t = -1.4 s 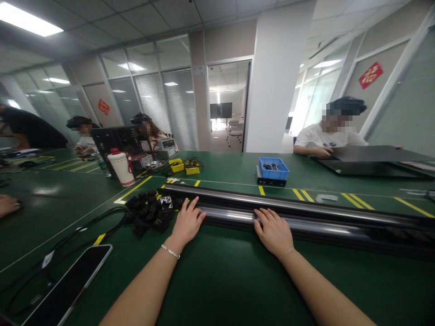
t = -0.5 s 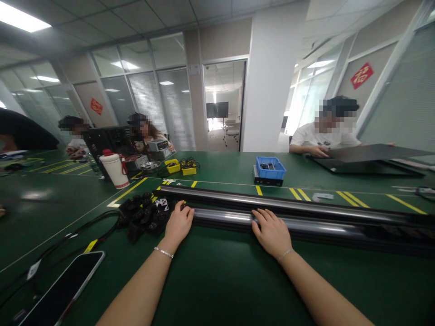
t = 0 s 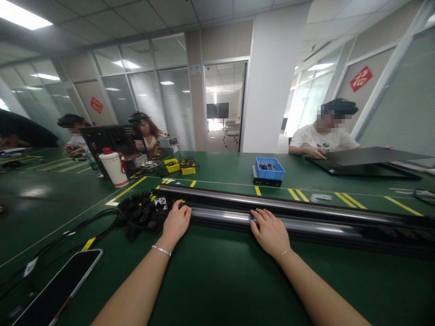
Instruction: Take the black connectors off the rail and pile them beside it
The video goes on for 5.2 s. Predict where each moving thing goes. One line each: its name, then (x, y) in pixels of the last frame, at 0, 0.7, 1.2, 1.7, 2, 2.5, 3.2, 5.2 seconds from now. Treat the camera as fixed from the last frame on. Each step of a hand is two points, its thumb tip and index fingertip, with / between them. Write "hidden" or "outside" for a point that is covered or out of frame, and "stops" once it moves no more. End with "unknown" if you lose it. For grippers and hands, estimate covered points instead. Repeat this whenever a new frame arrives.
left hand: (189, 208)/(189, 212) (167, 205)/(163, 197) (187, 207)/(185, 194) (208, 220)/(209, 209) (201, 212)/(198, 204) (207, 218)/(207, 206) unknown
right hand: (253, 221)/(251, 211) (253, 221)/(252, 211) (260, 217)/(258, 211) (354, 225)/(364, 217) (355, 225)/(365, 219) (353, 220)/(370, 219) (354, 222)/(358, 222) (320, 217)/(318, 222)

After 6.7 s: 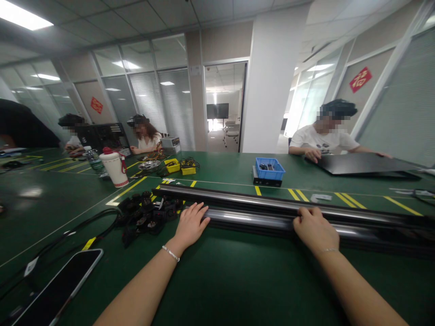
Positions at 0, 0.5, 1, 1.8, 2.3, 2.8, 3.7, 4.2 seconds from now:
black connector with metal plate: hidden hidden hidden (278, 220) (271, 220) (264, 219) (257, 217) (243, 216)
right hand: (300, 215)/(299, 214) (288, 215)/(289, 216) (288, 215)/(287, 217) (279, 218)/(275, 212) (274, 220)/(271, 215) (272, 225)/(263, 215) (267, 229)/(257, 216) (257, 238)/(246, 222)

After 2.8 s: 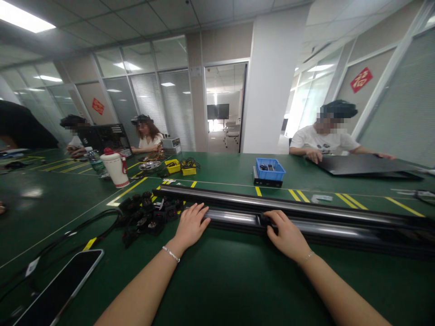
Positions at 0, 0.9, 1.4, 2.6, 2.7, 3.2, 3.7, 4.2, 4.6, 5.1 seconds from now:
black connector with metal plate: (264, 220) (257, 218) (242, 216) (233, 215) (233, 215) (228, 214) stops
right hand: (272, 226)/(263, 216) (267, 230)/(257, 216) (257, 238)/(246, 223) (245, 240)/(233, 223) (245, 241)/(233, 223) (243, 241)/(229, 222) (244, 241)/(229, 220) (244, 240)/(232, 223) stops

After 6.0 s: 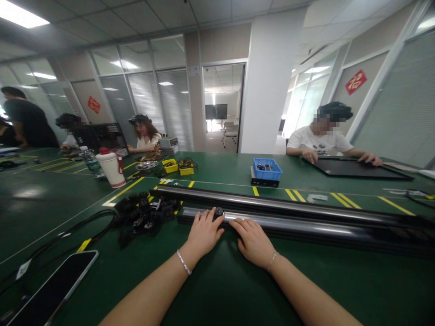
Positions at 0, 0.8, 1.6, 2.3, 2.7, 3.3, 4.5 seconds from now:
black connector with metal plate: (219, 213) (210, 212) (210, 212) (206, 212) (202, 210) (197, 210) (185, 207)
left hand: (222, 230)/(224, 217) (215, 229)/(214, 216) (219, 230)/(217, 216) (214, 228)/(214, 216) (210, 223)/(209, 215) (204, 226)/(205, 213) (194, 216)/(194, 214)

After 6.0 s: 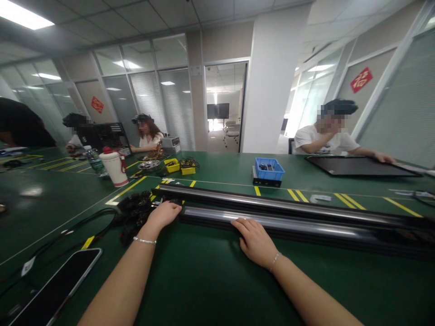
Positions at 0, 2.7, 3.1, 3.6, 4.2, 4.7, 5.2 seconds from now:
black connector: hidden hidden (364, 229) (353, 227) (339, 224) (332, 223) (320, 222)

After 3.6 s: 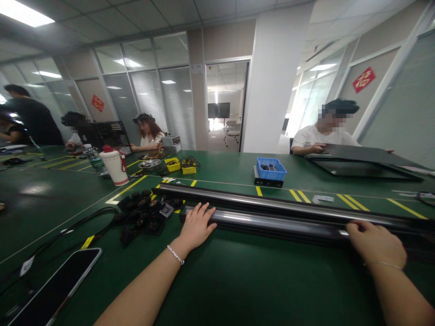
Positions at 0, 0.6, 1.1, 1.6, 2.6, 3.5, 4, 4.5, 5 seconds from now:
black connector: (359, 229) (344, 226) (337, 225) (325, 224) (311, 222) (302, 222) (298, 222) (294, 222) (286, 221)
right hand: (353, 222)/(351, 224) (338, 221)/(337, 223) (329, 221)/(328, 222) (320, 219)/(318, 220) (307, 218)/(306, 219) (297, 217)/(297, 218) (293, 218)/(293, 217) (289, 218)/(288, 214) (282, 219)/(281, 213)

